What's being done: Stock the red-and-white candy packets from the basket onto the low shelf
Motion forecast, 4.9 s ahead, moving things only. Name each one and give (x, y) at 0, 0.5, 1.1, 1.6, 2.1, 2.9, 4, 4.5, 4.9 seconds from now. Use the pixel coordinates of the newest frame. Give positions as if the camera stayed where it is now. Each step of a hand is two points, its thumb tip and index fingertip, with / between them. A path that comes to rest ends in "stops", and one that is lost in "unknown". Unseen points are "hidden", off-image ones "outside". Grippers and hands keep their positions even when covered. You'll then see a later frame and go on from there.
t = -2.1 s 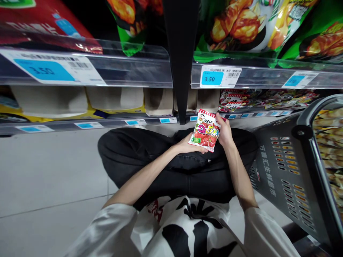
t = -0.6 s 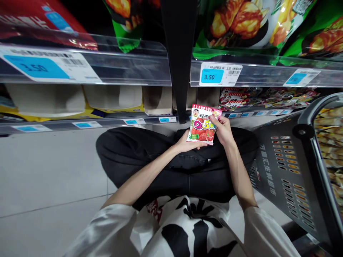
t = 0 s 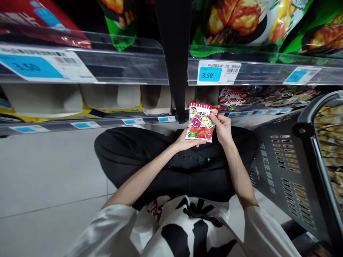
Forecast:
red-and-white candy packet: (202, 123) (203, 124) (204, 124) (205, 126) (208, 123) (210, 116) (203, 114) stops
left hand: (206, 143)/(203, 138) (207, 144)/(204, 138) (206, 144)/(205, 138) (207, 145)/(205, 141) (206, 142)/(205, 139) (200, 129)/(197, 125) (200, 129)/(191, 113) (199, 128)/(191, 113) (198, 129)/(192, 116)
right hand: (211, 115)/(208, 118) (207, 118)/(208, 117) (207, 119)/(210, 115) (205, 121)/(207, 117) (212, 113)/(211, 114) (221, 108)/(216, 107) (209, 114)/(209, 112) (212, 114)/(219, 109) (212, 112)/(216, 119)

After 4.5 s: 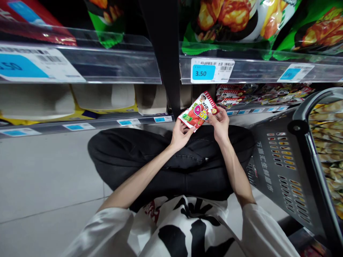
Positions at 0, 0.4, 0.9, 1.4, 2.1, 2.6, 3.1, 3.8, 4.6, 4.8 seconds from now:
red-and-white candy packet: (198, 112) (199, 113) (203, 116) (205, 114) (203, 118) stops
left hand: (196, 128)/(187, 113) (195, 128)/(189, 115) (194, 130)/(201, 126) (198, 128)/(195, 118) (201, 133)/(198, 124) (203, 136)/(198, 125) (202, 133)/(198, 127) (202, 134)/(198, 127) (202, 133)/(200, 131) (202, 134)/(201, 124)
right hand: (208, 113)/(215, 108) (208, 111)/(213, 118) (209, 110)/(201, 111) (216, 109)/(207, 113) (209, 112)/(211, 112) (208, 114)/(214, 111) (211, 112)/(214, 110) (211, 112)/(215, 111) (206, 113)/(206, 113) (211, 110)/(209, 112)

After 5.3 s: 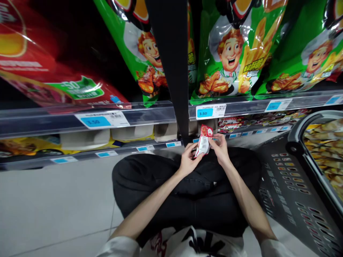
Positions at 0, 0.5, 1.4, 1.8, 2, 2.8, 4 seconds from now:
red-and-white candy packet: (204, 141) (202, 139) (210, 140) (210, 140) (210, 141) (199, 148) (211, 117)
left hand: (203, 154)/(200, 143) (201, 153)/(206, 151) (204, 151)/(205, 149) (204, 151)/(205, 150) (204, 152)/(205, 149) (195, 145)/(195, 146) (206, 111)/(201, 105)
right hand: (209, 138)/(213, 137) (205, 142)/(202, 140) (218, 133)/(214, 136) (218, 133)/(214, 136) (218, 133)/(213, 136) (203, 144)/(203, 152) (205, 160)/(206, 153)

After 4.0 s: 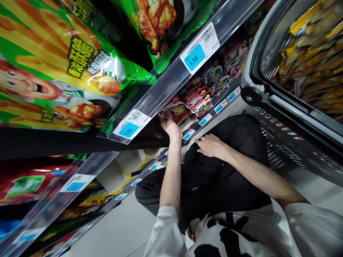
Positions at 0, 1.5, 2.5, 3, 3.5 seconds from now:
red-and-white candy packet: (175, 109) (171, 100) (171, 100) (171, 100) hidden
left hand: (164, 109)/(161, 105) (196, 120)/(191, 109) (192, 119)/(189, 116) (194, 140)/(191, 130) (198, 152)/(200, 147)
right hand: (198, 151)/(198, 143) (199, 152)/(198, 146) (200, 153)/(198, 150) (197, 149)/(196, 150) (198, 152)/(200, 147)

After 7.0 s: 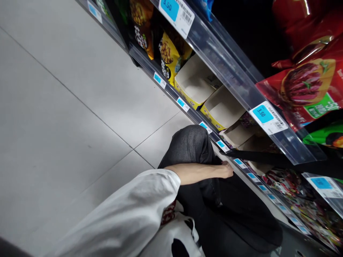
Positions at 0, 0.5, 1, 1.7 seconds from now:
red-and-white candy packet: hidden (248, 204) (253, 182) (258, 182)

